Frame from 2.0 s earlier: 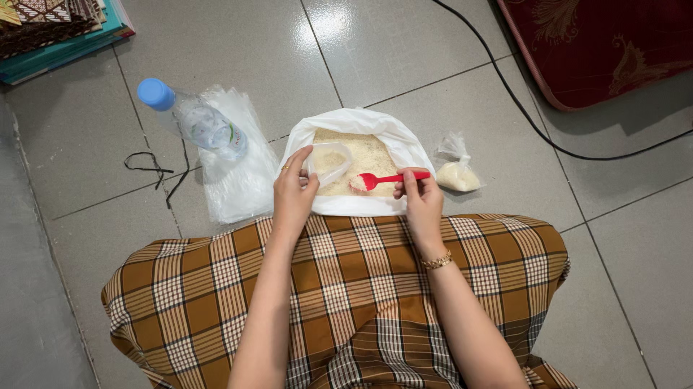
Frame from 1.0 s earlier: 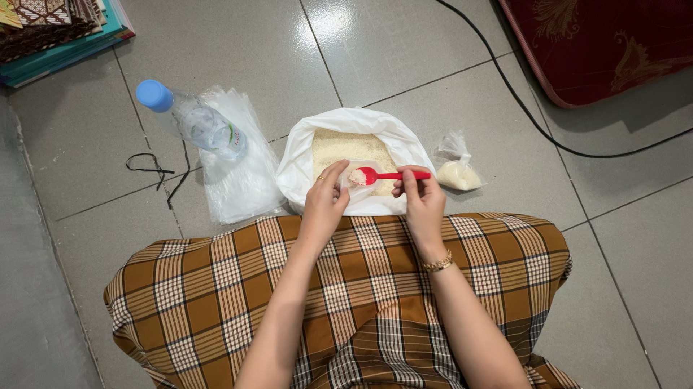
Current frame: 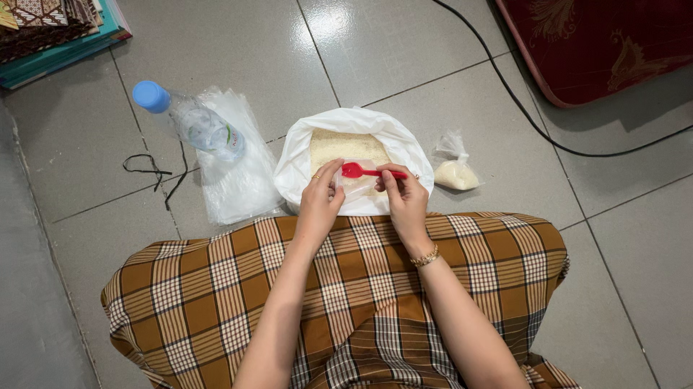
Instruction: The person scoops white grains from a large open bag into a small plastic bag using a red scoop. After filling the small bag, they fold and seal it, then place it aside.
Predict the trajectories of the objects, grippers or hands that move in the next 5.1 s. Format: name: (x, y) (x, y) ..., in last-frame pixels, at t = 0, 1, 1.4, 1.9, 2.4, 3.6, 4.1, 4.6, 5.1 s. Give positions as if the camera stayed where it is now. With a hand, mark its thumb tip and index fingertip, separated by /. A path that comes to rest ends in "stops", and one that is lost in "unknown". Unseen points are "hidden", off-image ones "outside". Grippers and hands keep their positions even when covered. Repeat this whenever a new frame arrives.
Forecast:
red plastic spoon: (374, 173) (375, 183) (394, 175) (392, 179) (389, 177) (380, 179) (379, 181) (370, 186) (409, 171)
small open clear plastic bag: (355, 180) (354, 178) (348, 177) (328, 164) (328, 165) (361, 182) (357, 183) (357, 183) (340, 173)
left hand: (341, 188)/(340, 159) (339, 187)/(339, 158) (336, 184)/(334, 156) (312, 174)/(309, 147) (313, 176)/(310, 148) (346, 191)/(348, 160) (344, 194)/(345, 162) (344, 193)/(344, 162) (324, 184)/(322, 156)
right hand: (384, 173)/(380, 168) (382, 190)/(378, 183) (407, 177)/(401, 173) (402, 176)/(399, 175) (405, 172)/(398, 173) (393, 176)/(385, 174) (389, 185)/(385, 179) (379, 188)/(373, 183) (434, 171)/(424, 168)

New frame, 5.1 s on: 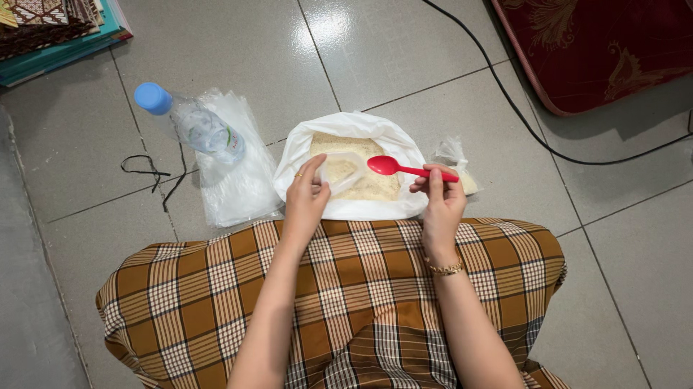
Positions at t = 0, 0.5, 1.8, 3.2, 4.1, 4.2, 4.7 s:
red plastic spoon: (412, 171) (406, 168) (406, 173) (381, 180) (420, 169) (417, 170) (397, 157)
small open clear plastic bag: (342, 173) (336, 168) (352, 179) (360, 184) (345, 173) (340, 171) (335, 171)
left hand: (326, 184)/(323, 155) (321, 181)/(317, 151) (340, 189)/(339, 160) (347, 193)/(348, 163) (330, 185)/(327, 156) (325, 183)/(322, 154) (318, 182)/(313, 152)
right hand: (437, 172)/(426, 168) (418, 167)/(414, 164) (431, 170)/(420, 169) (388, 187)/(385, 180) (438, 170)/(430, 167) (433, 169)/(426, 166) (408, 159)/(402, 155)

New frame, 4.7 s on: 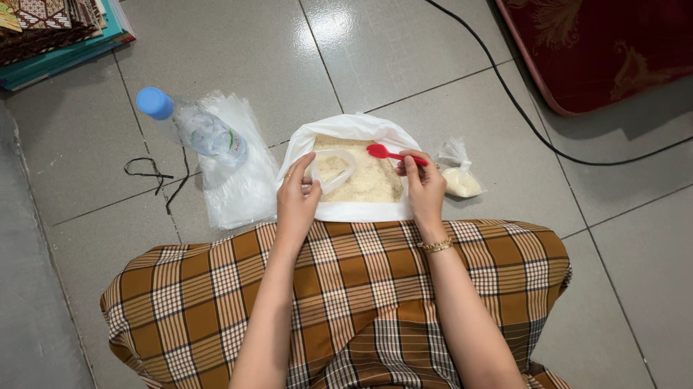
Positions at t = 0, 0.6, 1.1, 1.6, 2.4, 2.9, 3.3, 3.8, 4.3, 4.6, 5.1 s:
red plastic spoon: (396, 157) (399, 165) (415, 168) (389, 180) (391, 181) (399, 176) (416, 172) (407, 168) (406, 163) (393, 169) (412, 172)
small open clear plastic bag: (334, 171) (329, 169) (345, 176) (358, 186) (358, 185) (355, 182) (340, 174) stops
left hand: (317, 182)/(311, 153) (314, 181)/(309, 152) (331, 188)/(330, 159) (346, 196)/(346, 166) (346, 194)/(346, 165) (342, 192)/(340, 163) (325, 185)/(322, 156) stops
right hand: (407, 159)/(401, 155) (415, 160)/(407, 160) (441, 165)/(430, 165) (401, 180)/(396, 177) (399, 184)/(395, 179) (412, 177)/(405, 174) (425, 173)/(421, 170) (413, 169)/(409, 165) (412, 168)/(409, 162) (396, 170)/(393, 165) (420, 173)/(416, 170)

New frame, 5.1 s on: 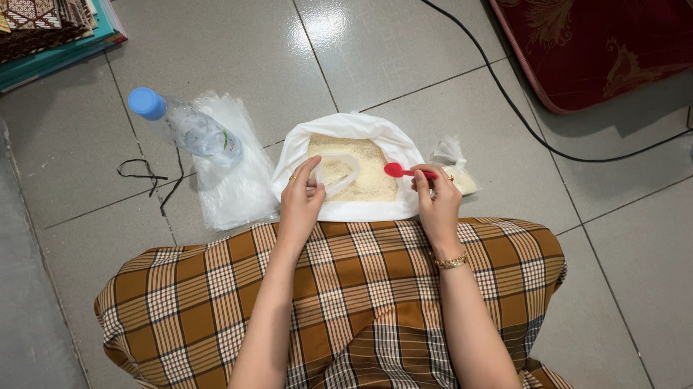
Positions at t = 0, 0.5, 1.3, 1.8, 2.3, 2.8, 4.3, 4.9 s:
red plastic spoon: (410, 173) (402, 185) (409, 183) (411, 177) (388, 177) (404, 173) (414, 176) (389, 176)
small open clear plastic bag: (337, 174) (336, 174) (338, 173) (348, 178) (356, 182) (354, 180) (342, 176) (359, 181)
left hand: (321, 185)/(319, 157) (322, 185)/(319, 157) (322, 186)/(319, 157) (335, 190)/(333, 161) (344, 193)/(344, 162) (341, 192)/(340, 162) (328, 187)/(325, 160) (345, 194)/(345, 164)
right hand: (418, 173)/(414, 170) (407, 181)/(405, 180) (428, 175)/(419, 178) (436, 169)/(425, 171) (402, 177)/(395, 173) (425, 170)/(416, 169) (438, 166)/(426, 171) (407, 170)/(397, 171)

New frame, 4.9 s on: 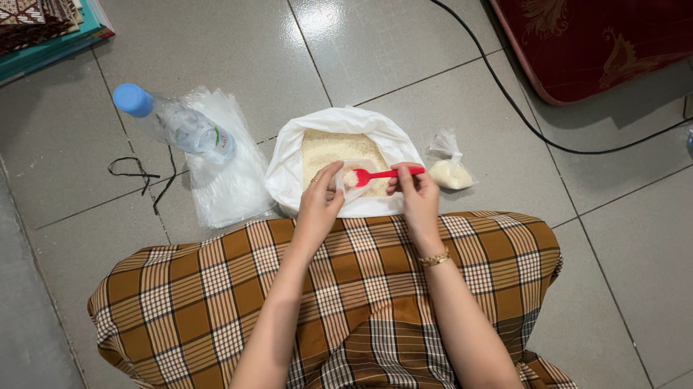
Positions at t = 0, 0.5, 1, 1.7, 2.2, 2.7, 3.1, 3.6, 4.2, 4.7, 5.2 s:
red plastic spoon: (384, 174) (364, 184) (368, 179) (412, 169) (404, 172) (408, 173) (402, 172) (372, 178) stops
small open clear plastic bag: (354, 179) (354, 180) (354, 180) (343, 176) (336, 174) (337, 175) (349, 179) (357, 181) stops
left hand: (340, 192)/(341, 162) (339, 190)/(340, 161) (340, 191)/(339, 161) (327, 187)/(325, 158) (321, 185)/(319, 157) (322, 186)/(320, 158) (335, 192)/(335, 162) stops
right hand: (403, 168)/(392, 169) (368, 188)/(363, 182) (379, 175)/(371, 172) (436, 165)/(426, 166) (414, 167)/(409, 169) (428, 165)/(420, 168) (425, 164)/(414, 167) (384, 174)/(376, 173) (390, 176)/(384, 172) (382, 175)/(374, 173) (384, 176)/(377, 173)

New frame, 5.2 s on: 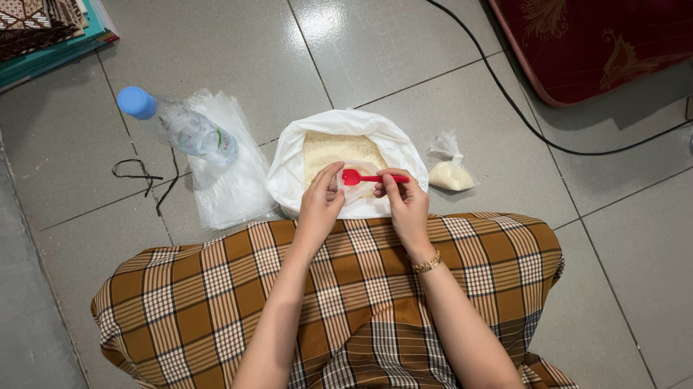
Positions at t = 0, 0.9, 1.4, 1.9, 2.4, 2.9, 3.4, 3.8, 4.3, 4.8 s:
red plastic spoon: (375, 179) (407, 163) (402, 165) (408, 167) (386, 177) (368, 186) (374, 181) (367, 181) (392, 173) (403, 168)
small open clear plastic bag: (356, 182) (339, 173) (338, 173) (343, 176) (356, 183) stops
left hand: (341, 192)/(341, 162) (323, 184)/(320, 156) (323, 184)/(320, 155) (329, 188)/(327, 159) (343, 194)/(343, 164) (341, 193)/(341, 163) (343, 193)/(342, 164) (338, 189)/(340, 164) stops
right hand: (386, 177)/(379, 174) (417, 162)/(413, 160) (419, 159)/(411, 161) (432, 162)/(421, 163) (403, 171)/(394, 171) (373, 189)/(369, 184) (386, 177)/(378, 175) (376, 181)/(371, 177) (411, 168)/(402, 169) (415, 163)/(410, 163)

